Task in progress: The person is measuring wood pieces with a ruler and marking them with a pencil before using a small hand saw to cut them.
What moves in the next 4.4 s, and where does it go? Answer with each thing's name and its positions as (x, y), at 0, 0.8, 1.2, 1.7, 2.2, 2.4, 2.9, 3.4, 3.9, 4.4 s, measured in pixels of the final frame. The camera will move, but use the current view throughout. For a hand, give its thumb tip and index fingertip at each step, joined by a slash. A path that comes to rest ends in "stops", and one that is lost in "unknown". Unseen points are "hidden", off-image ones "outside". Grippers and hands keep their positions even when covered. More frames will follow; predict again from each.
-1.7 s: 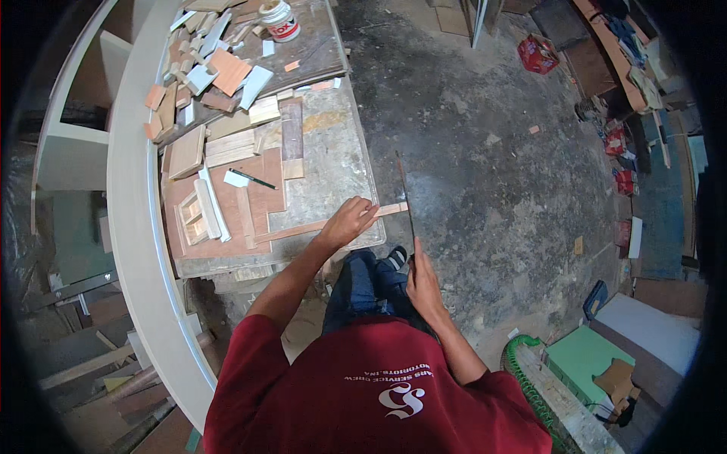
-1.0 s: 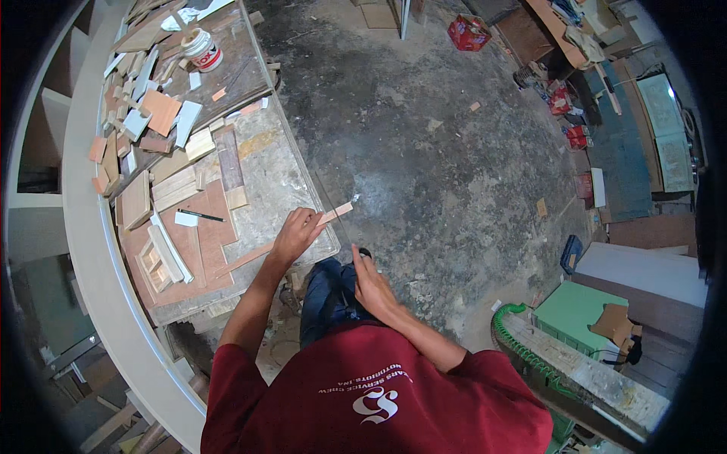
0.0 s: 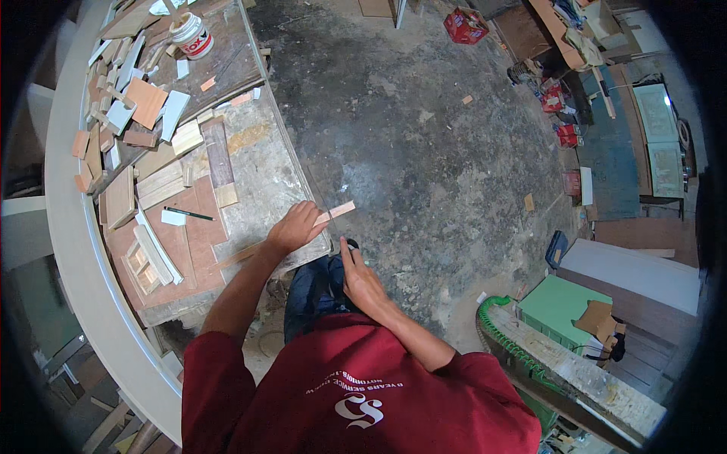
right hand: (351, 278)/(347, 239) (354, 277)/(349, 238) (352, 276)/(346, 238) (350, 275)/(344, 235) (349, 270)/(343, 235) (345, 267)/(341, 233) stops

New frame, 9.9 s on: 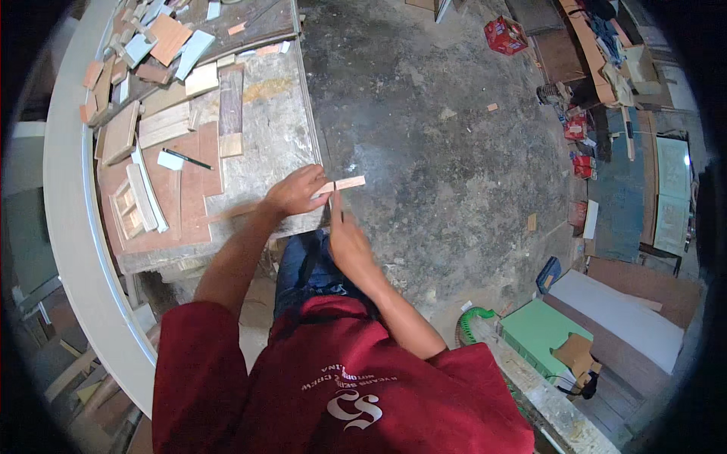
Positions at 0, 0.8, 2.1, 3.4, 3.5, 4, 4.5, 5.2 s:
small hand saw with black handle: (335, 187) (333, 197) (335, 196) (334, 197) (336, 195) (335, 181) (334, 191) (342, 206)
left hand: (325, 198)/(327, 184) (322, 198)/(323, 185) (314, 177)/(319, 170) stops
right hand: (339, 228)/(344, 192) (338, 239)/(342, 203) (340, 241)/(344, 202) (340, 240)/(343, 200) (341, 244)/(344, 203) (340, 232)/(344, 188) (339, 238)/(344, 194) (358, 264)/(367, 217)

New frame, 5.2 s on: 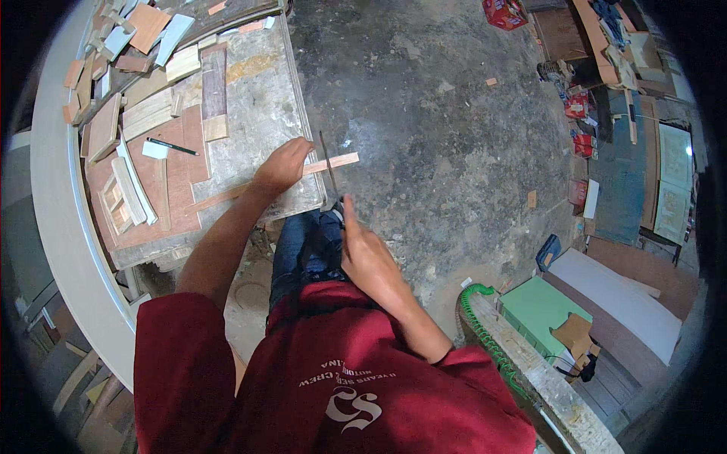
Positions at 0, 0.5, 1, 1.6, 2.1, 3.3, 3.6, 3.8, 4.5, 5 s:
small hand saw with black handle: (334, 185) (356, 144) (374, 164) (339, 203) (335, 195) (330, 183) (327, 173) (330, 188) stops
left hand: (303, 159)/(311, 148) (307, 160)/(315, 149) (318, 167)/(316, 163) (318, 179)/(316, 168) stops
right hand: (353, 246)/(361, 196) (392, 184)/(377, 150) (374, 194)/(372, 205) (343, 222)/(342, 233) (345, 208)/(335, 222) (340, 200)/(337, 213) (338, 190)/(335, 205) (340, 200)/(335, 215) (344, 199)/(341, 214) (339, 203)/(336, 220)

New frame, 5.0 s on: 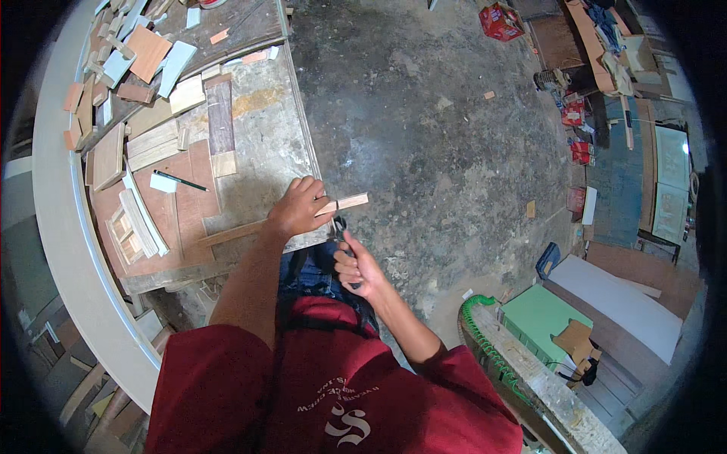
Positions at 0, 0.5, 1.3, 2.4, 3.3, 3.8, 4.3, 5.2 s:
right hand: (349, 235)/(347, 252) (350, 237)/(349, 252) (350, 219)/(349, 235) (350, 218)/(348, 235) (352, 229)/(352, 245) stops

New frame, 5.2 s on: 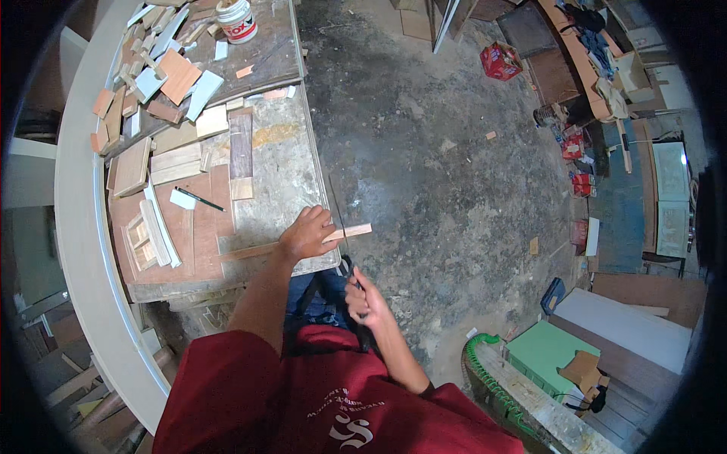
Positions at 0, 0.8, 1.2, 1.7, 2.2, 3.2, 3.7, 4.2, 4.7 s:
small hand saw with black handle: (346, 251) (344, 235) (344, 249) stops

